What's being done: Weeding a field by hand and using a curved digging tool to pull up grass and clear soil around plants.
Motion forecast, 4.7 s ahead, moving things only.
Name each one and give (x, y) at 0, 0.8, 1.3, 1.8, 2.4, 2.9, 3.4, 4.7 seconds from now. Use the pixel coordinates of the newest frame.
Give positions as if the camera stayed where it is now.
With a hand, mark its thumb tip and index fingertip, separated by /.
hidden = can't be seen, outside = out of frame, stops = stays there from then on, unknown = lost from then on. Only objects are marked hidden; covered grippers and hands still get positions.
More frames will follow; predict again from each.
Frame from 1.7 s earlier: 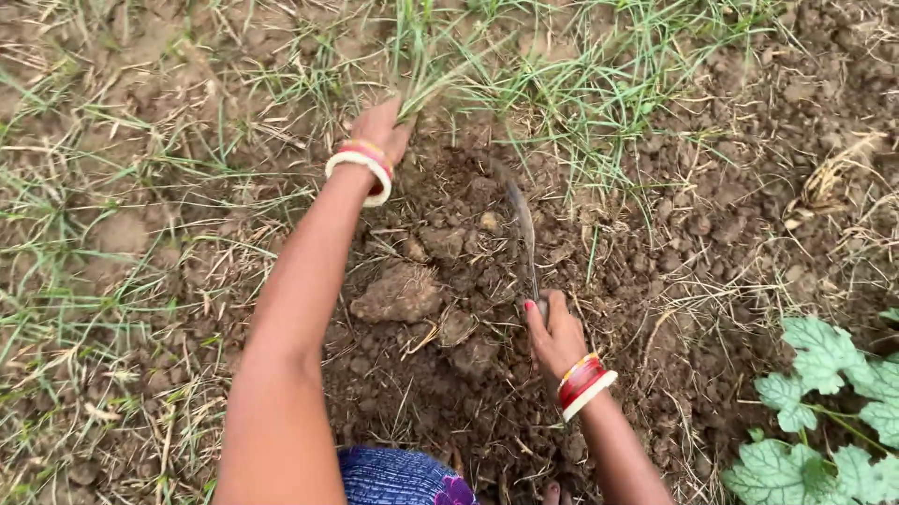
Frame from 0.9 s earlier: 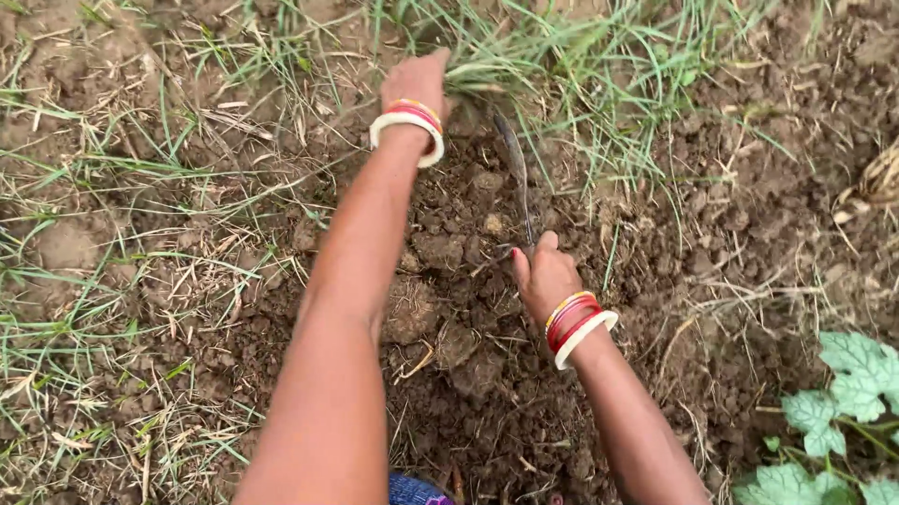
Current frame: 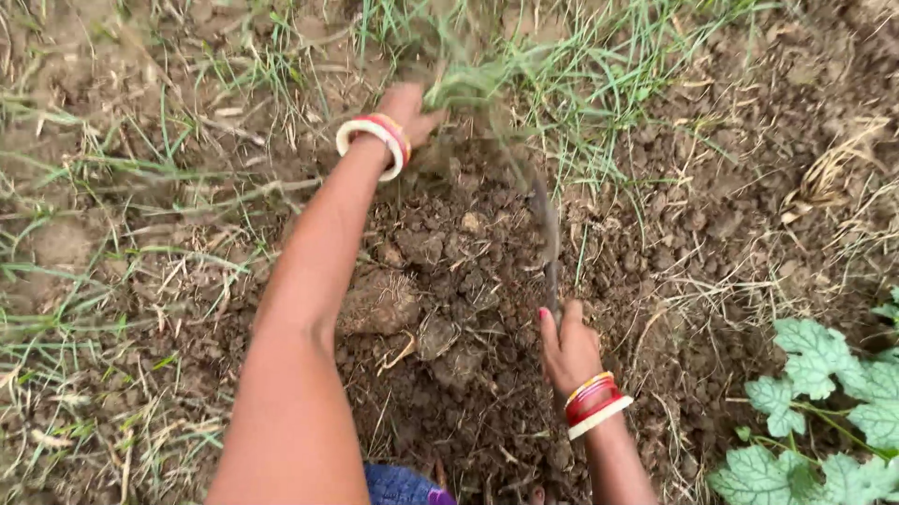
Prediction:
curved metal sickle with wooden handle: (551, 264) (536, 163) (540, 266) (552, 186) (529, 144) (574, 254) (576, 240) (589, 294)
bunch of green grass: (457, 87) (499, 52) (448, 58) (472, 39) (495, 38) (450, 51) (525, 80) (464, 72)
left hand: (443, 117)/(430, 110) (475, 85)/(474, 58) (460, 93)/(437, 76) (459, 70)/(447, 58) (481, 64)/(474, 45) (462, 86)/(455, 82) (505, 135)/(492, 113) (452, 110)/(430, 50)
right hand: (544, 314)/(550, 322) (533, 202)/(549, 208) (537, 320)/(547, 332) (541, 231)/(557, 240) (523, 187)/(534, 202) (563, 311)/(568, 304) (562, 284)/(568, 298) (569, 347)/(571, 361)

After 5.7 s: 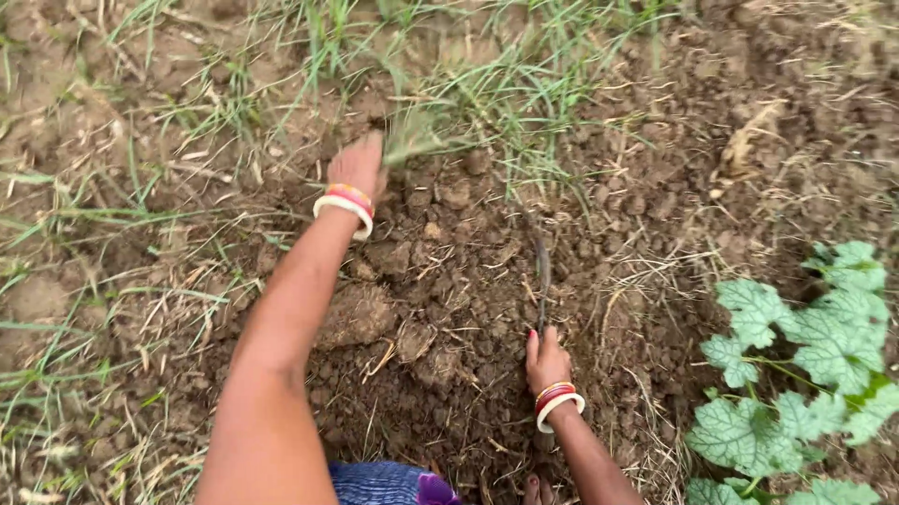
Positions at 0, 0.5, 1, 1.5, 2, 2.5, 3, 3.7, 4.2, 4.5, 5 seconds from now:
curved metal sickle with wooden handle: (544, 288) (540, 281) (542, 263) (583, 203) (578, 164) (563, 148) (569, 145) (701, 134) outside (625, 219) (586, 276)
bunch of green grass: (409, 139) (411, 190) (403, 183) (399, 188) (407, 200) (475, 186) (462, 176) (456, 179) (449, 182) (420, 171) (502, 183)
left hand: (383, 167)/(374, 147) (376, 213)/(376, 199) (375, 212)/(368, 198) (367, 221)/(359, 205) (372, 227)/(370, 218) (451, 217)/(443, 199) (444, 209)/(433, 192) (440, 209)/(428, 196) (433, 209)/(420, 191) (423, 196)/(408, 193) (510, 203)/(504, 209)
right hand: (533, 335)/(544, 344) (530, 329)/(540, 335) (546, 316)/(547, 326) (620, 246)/(610, 210) (633, 167)/(647, 175) (596, 142)/(596, 147) (598, 155)/(599, 160) (696, 125)/(706, 122) outside (620, 252)/(614, 267) (586, 316)/(592, 313)

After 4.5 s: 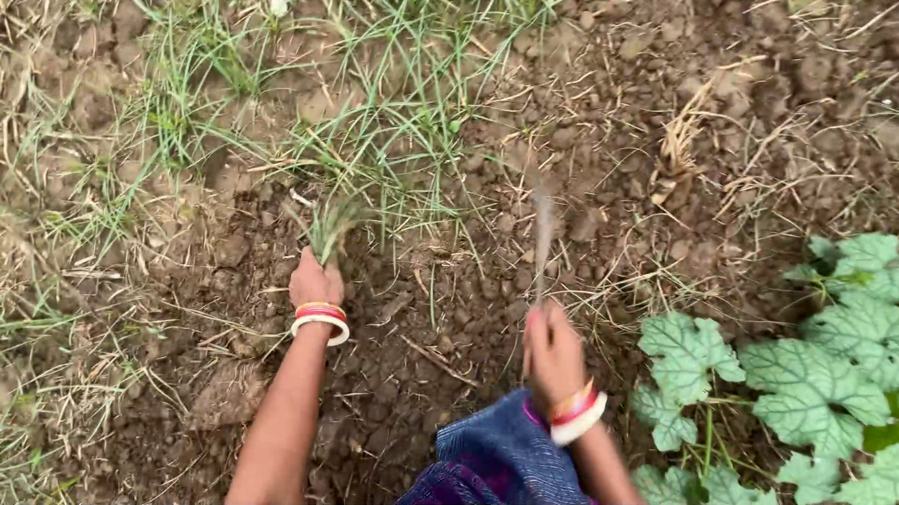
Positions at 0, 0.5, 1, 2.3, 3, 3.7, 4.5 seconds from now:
curved metal sickle with wooden handle: (541, 269) (531, 322) (505, 302) (504, 332) (468, 298) (515, 311) (505, 312)
bunch of green grass: (329, 231) (422, 228) (449, 204) (374, 224) (400, 222) (355, 220) (398, 220)
left hand: (335, 257)/(320, 256) (431, 252)/(431, 254) (445, 238)/(432, 223) (382, 263)/(368, 246) (399, 250)/(391, 241) (348, 255)/(333, 242) (404, 249)/(388, 240)
right hand: (534, 312)/(532, 329) (529, 371)/(539, 365) (508, 344)/(524, 351) (512, 376)/(525, 365) (475, 332)/(488, 331) (517, 359)/(530, 357) (508, 360)/(523, 359)

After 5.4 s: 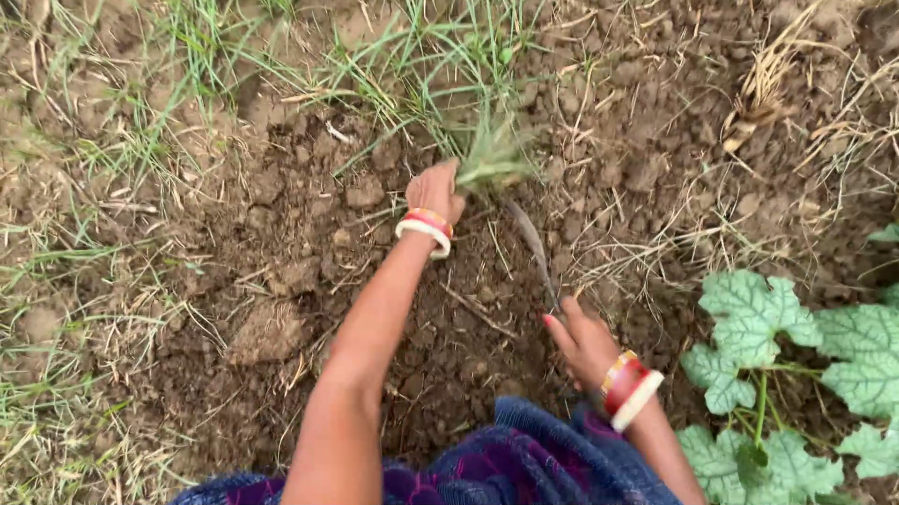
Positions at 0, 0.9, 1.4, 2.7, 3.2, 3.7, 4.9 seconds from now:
curved metal sickle with wooden handle: (544, 269) (546, 229) (534, 224) (533, 204) (527, 206) (546, 211) (505, 161)
bunch of green grass: (486, 161) (458, 118) (473, 128) (452, 101) (455, 92) (354, 75) (455, 51)
left hand: (454, 195)/(453, 180) (444, 157)/(430, 136) (457, 162)/(446, 129) (449, 140)/(433, 130) (441, 142)/(437, 130) (395, 113)/(389, 95) (421, 90)/(422, 84)
right hand: (547, 326)/(558, 324) (546, 269)/(563, 271) (537, 267)/(554, 267) (535, 252)/(555, 252) (529, 252)/(544, 252) (545, 260)/(555, 262) (508, 201)/(524, 207)

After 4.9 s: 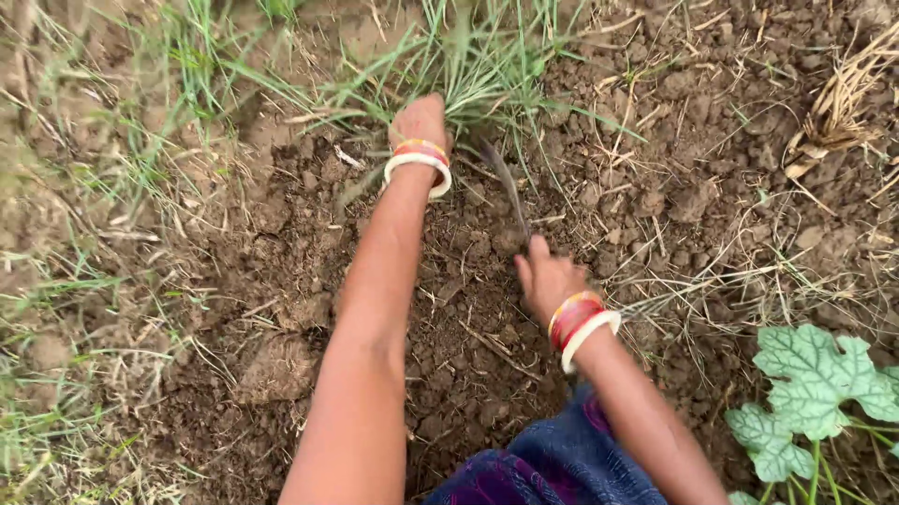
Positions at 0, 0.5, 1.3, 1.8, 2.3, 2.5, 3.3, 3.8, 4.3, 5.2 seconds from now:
curved metal sickle with wooden handle: (518, 213) (531, 240) (552, 248) (514, 220) (493, 220) (512, 260) (506, 215) (504, 257) (512, 220) (515, 228)
bunch of green grass: (466, 90) (466, 99) (369, 136) (371, 106) (404, 110) (389, 130) (415, 101) (375, 108) (337, 107) (307, 109)
left hand: (431, 131)/(432, 125) (436, 141)/(436, 129) (343, 175)/(349, 137) (383, 158)/(363, 140) (399, 148)/(378, 152) (396, 175)/(384, 166) (411, 146)/(398, 123) (398, 145)/(385, 123) (356, 149)/(347, 140) (331, 143)/(325, 130)
right hand: (522, 257)/(539, 262) (528, 278)/(541, 287) (553, 294)/(569, 297) (523, 269)/(544, 266) (509, 265)/(526, 264) (533, 310)/(547, 307) (516, 256)/(536, 260) (522, 299)/(533, 306) (524, 272)/(543, 266) (525, 279)/(540, 274)

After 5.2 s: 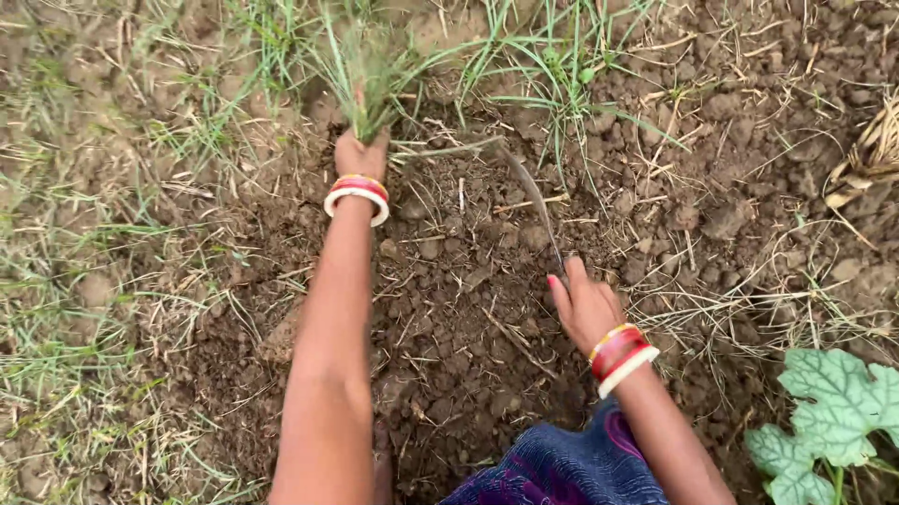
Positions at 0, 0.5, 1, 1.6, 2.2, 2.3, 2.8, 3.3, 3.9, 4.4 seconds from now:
curved metal sickle with wooden handle: (548, 227) (522, 208) (551, 261) (498, 207) (579, 253) (580, 255) (577, 250) (578, 246) stops
bunch of green grass: (367, 93) (449, 97) (408, 111) (394, 114) (453, 182) (467, 193) (498, 183) (496, 153) (471, 147) (451, 141)
left hand: (383, 127)/(379, 115) (448, 145)/(437, 126) (413, 149)/(405, 126) (383, 136)/(396, 126) (439, 213)/(430, 207) (455, 230)/(433, 213) (477, 223)/(480, 213) (480, 208)/(484, 200) (445, 187)/(436, 172) (433, 179)/(429, 166)
right hand: (551, 278)/(567, 275) (531, 251)/(549, 251) (558, 309)/(566, 307) (510, 245)/(524, 242) (579, 297)/(594, 296) (578, 297)/(594, 297) (574, 293)/(590, 296) (577, 289)/(591, 291) (574, 287)/(590, 293) (575, 291)/(590, 286)

